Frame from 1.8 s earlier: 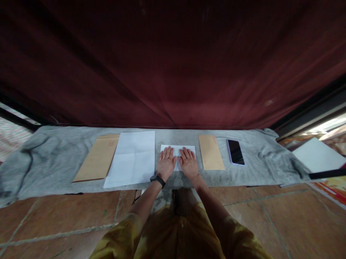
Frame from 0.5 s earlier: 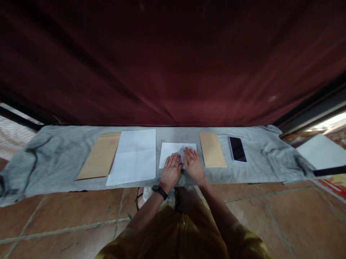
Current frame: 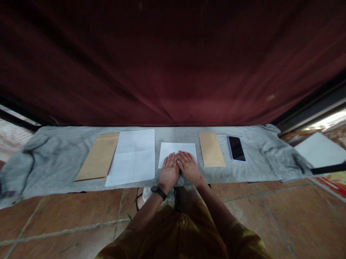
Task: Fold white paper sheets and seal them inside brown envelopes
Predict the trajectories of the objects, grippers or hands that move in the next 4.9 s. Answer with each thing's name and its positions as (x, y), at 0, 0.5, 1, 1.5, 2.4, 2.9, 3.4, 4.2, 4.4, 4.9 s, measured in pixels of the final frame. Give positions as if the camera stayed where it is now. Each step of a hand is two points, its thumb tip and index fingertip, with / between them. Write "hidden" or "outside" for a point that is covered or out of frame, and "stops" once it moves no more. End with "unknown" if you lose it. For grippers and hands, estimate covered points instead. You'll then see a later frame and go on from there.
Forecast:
left hand: (176, 165)/(177, 156) (172, 165)/(170, 156) (177, 164)/(180, 153) (180, 156)/(179, 147) (176, 169)/(177, 160) (177, 169)/(179, 161) (177, 169)/(180, 162) (181, 162)/(183, 155) (182, 156)/(182, 149) (175, 155)/(173, 147)
right hand: (179, 162)/(176, 155) (187, 162)/(185, 154) (188, 162)/(187, 154) (188, 162)/(187, 154) (182, 161)/(178, 155) (180, 156)/(177, 150) (186, 153)/(185, 147) (186, 167)/(182, 159) stops

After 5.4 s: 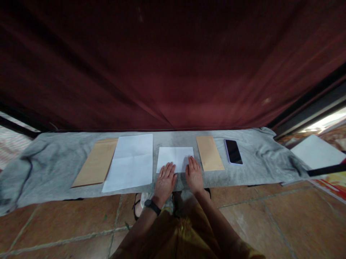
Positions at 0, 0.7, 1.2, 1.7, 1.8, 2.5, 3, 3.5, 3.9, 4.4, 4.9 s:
folded white paper sheet: (176, 159) (176, 159) (177, 150) (176, 166) stops
left hand: (175, 175)/(176, 165) (175, 176)/(175, 166) (162, 173)/(160, 163) (162, 172)/(167, 166) (169, 170)/(175, 165) (180, 170)/(183, 162) (174, 166)/(174, 157) (168, 168)/(168, 160) (178, 185)/(179, 174) (178, 189)/(177, 174) (166, 188)/(170, 176)
right hand: (189, 168)/(188, 158) (190, 160)/(188, 161) (184, 166)/(177, 161) (182, 187)/(174, 180) (184, 188)/(177, 178) (191, 175)/(185, 166) (186, 164)/(183, 157) (190, 165)/(186, 157) (190, 165)/(186, 157) (183, 180)/(180, 171) (191, 180)/(187, 171)

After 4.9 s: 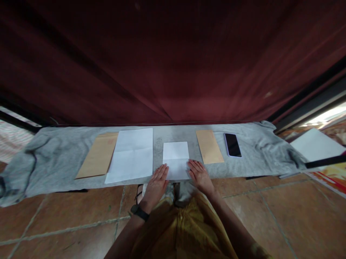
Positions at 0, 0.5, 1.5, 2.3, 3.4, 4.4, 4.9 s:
left hand: (166, 180)/(170, 168) (160, 177)/(168, 166) (159, 169)/(165, 164) (161, 163)/(161, 153) (175, 165)/(176, 154) (171, 150)/(171, 144) (169, 157)/(167, 156)
right hand: (191, 172)/(187, 164) (195, 171)/(188, 163) (186, 151)/(183, 145) (196, 152)/(195, 153) (175, 163)/(172, 154) (190, 176)/(189, 172) (191, 158)/(191, 164)

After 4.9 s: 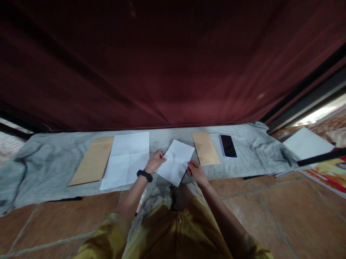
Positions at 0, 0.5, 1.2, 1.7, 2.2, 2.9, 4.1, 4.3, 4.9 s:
left hand: (166, 160)/(163, 159) (164, 169)/(161, 163) (158, 163)/(157, 160) (165, 167)/(165, 159) (174, 171)/(174, 160) (176, 173)/(178, 163) (169, 172)/(165, 160) (169, 172)/(165, 160) (174, 172)/(176, 160)
right hand: (188, 161)/(188, 166) (190, 171)/(183, 164) (186, 163)/(184, 164) (186, 162)/(185, 164) (186, 162)/(185, 163) (186, 162)/(186, 159) (179, 172)/(181, 160) (180, 172)/(182, 160) (178, 171)/(178, 160)

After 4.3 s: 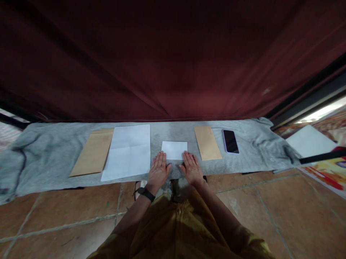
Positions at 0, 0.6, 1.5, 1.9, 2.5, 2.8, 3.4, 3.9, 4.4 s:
left hand: (169, 165)/(165, 154) (175, 166)/(177, 154) (174, 163)/(172, 151) (174, 164)/(172, 151) (178, 166)/(176, 154) (177, 166)/(178, 155) (177, 166)/(177, 159) stops
right hand: (181, 166)/(183, 154) (179, 165)/(180, 154) (181, 166)/(181, 155) (183, 165)/(183, 155) (179, 156)/(177, 149) (181, 151)/(180, 144) (172, 154)/(169, 149) (176, 148)/(173, 142) (177, 143)/(175, 140)

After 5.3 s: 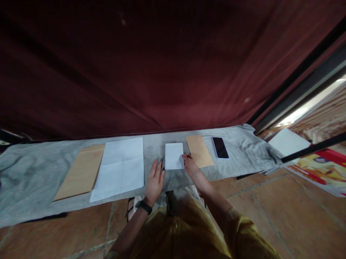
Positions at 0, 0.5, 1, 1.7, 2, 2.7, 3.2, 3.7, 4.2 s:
left hand: (163, 173)/(161, 161) (171, 177)/(170, 167) (172, 178)/(170, 169) (173, 179)/(174, 169) (173, 179)/(175, 170) (174, 182)/(176, 172) stops
right hand: (181, 154)/(182, 158) (180, 161)/(179, 157) (169, 170)/(165, 165) (172, 156)/(169, 150) (170, 161)/(167, 156) (176, 161)/(173, 154) (177, 157)/(175, 151) (169, 162)/(165, 157) (171, 156)/(168, 150)

